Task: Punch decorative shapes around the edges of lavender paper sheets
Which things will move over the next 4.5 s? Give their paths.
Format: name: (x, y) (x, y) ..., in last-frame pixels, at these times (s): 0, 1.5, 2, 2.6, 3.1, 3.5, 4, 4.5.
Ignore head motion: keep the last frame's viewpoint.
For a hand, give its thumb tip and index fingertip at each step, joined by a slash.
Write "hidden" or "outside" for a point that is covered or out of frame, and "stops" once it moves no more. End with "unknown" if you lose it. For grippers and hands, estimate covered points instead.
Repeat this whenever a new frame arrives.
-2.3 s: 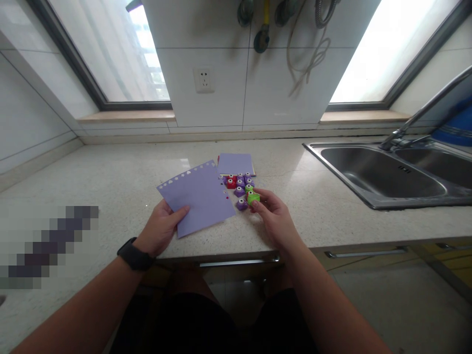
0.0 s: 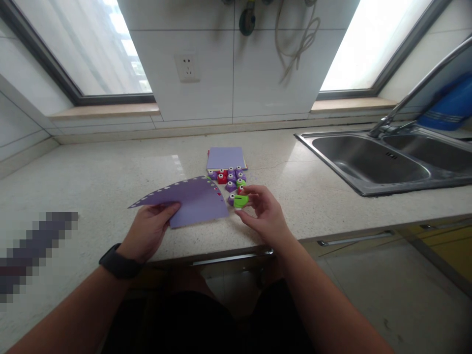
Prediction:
green craft punch: (240, 202) (238, 215) (237, 217) (238, 219) (236, 216) (238, 218) (242, 222) (242, 221)
right hand: (236, 212)/(243, 191) (234, 222)/(241, 213) (234, 223)/(241, 217) (233, 224)/(234, 217) (233, 222)/(233, 210) (236, 224)/(236, 216) (238, 227)/(243, 219) (237, 230)/(240, 218)

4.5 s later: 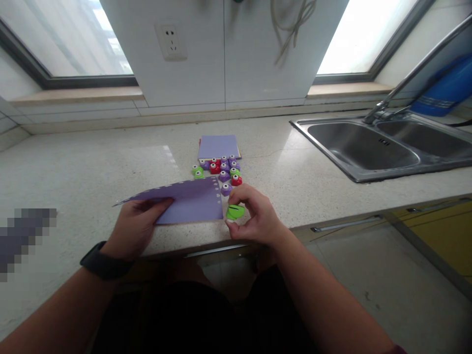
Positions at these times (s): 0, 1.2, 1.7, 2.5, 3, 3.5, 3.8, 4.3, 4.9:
green craft punch: (235, 211) (229, 213) (228, 209) (228, 206) (228, 205) (239, 192) (238, 192) (235, 204) (233, 206)
right hand: (231, 221)/(233, 209) (225, 222)/(223, 208) (219, 225)/(219, 204) (220, 217)/(221, 202) (219, 218)/(218, 201) (231, 203)/(234, 184) (229, 205)/(232, 187) (220, 222)/(225, 196) (220, 221)/(224, 199)

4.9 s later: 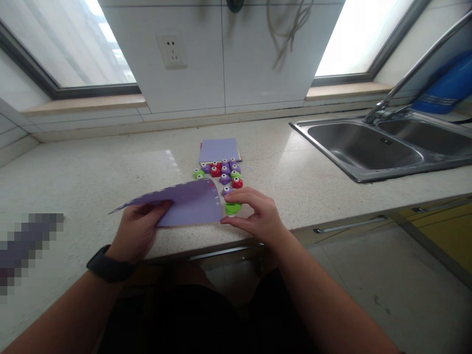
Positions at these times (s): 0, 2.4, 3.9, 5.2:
lavender paper sheet with punched edges: (180, 203) (172, 213) (175, 214) hidden
green craft punch: (233, 208) (228, 211) (228, 216) (229, 222)
left hand: (172, 202)/(168, 196) (173, 210)/(171, 207) (174, 211)/(172, 209) unknown
right hand: (221, 223)/(224, 201) (215, 228)/(222, 207) (215, 231)/(224, 215) (217, 232)/(226, 220)

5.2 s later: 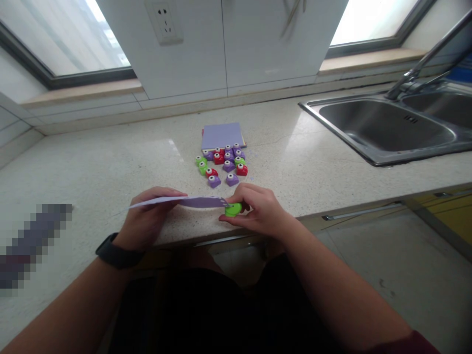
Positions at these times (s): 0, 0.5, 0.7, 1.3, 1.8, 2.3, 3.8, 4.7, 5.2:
lavender paper sheet with punched edges: hidden hidden hidden (183, 195) (183, 195) (181, 187) (168, 170) (178, 175) (179, 179)
green craft punch: (233, 209) (233, 210) (232, 209) (232, 208) (230, 207) (245, 182) (257, 177) (233, 192) (231, 195)
right hand: (221, 220)/(231, 208) (220, 221)/(231, 208) (220, 220)/(231, 208) (220, 220)/(232, 208) (218, 224)/(226, 206) (235, 188)/(240, 179) (269, 160)/(248, 176) (229, 180)/(236, 193) (231, 187)/(231, 188)

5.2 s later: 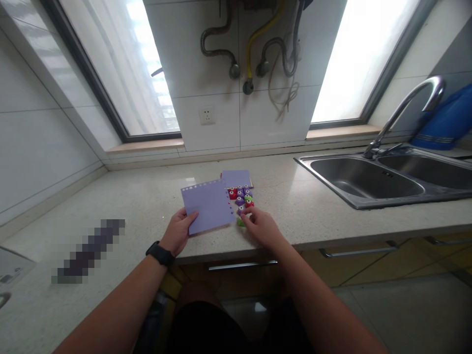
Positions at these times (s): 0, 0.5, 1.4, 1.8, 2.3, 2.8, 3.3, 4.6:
lavender paper sheet with punched edges: (207, 206) (209, 207) (215, 209) (222, 212) (225, 210) (226, 210) (226, 210) (222, 205)
left hand: (200, 211)/(200, 205) (200, 212)/(201, 206) (205, 217)/(207, 213) (206, 218)/(207, 219) (202, 213)/(202, 210) (199, 212)/(201, 212) (199, 212)/(200, 212) (197, 210)/(196, 210)
right hand: (242, 216)/(242, 218) (242, 219)/(239, 218) (245, 215)/(244, 218) (251, 207)/(250, 208) (253, 205)/(252, 207) stops

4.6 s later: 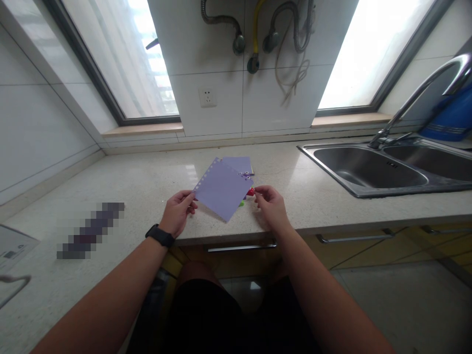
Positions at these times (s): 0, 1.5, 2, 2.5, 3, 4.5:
lavender paper sheet with punched edges: (223, 190) (228, 190) (228, 191) (227, 190) (218, 201) (213, 174)
left hand: (198, 194)/(196, 194) (199, 196)/(199, 195) (203, 200)/(204, 198) (210, 209)/(211, 213) (219, 216)/(214, 231) (215, 184)/(214, 201)
right hand: (255, 193)/(255, 191) (247, 197)/(249, 202) (248, 196)/(249, 199) (248, 196)/(249, 200) (242, 203)/(242, 206) (254, 184)/(246, 178)

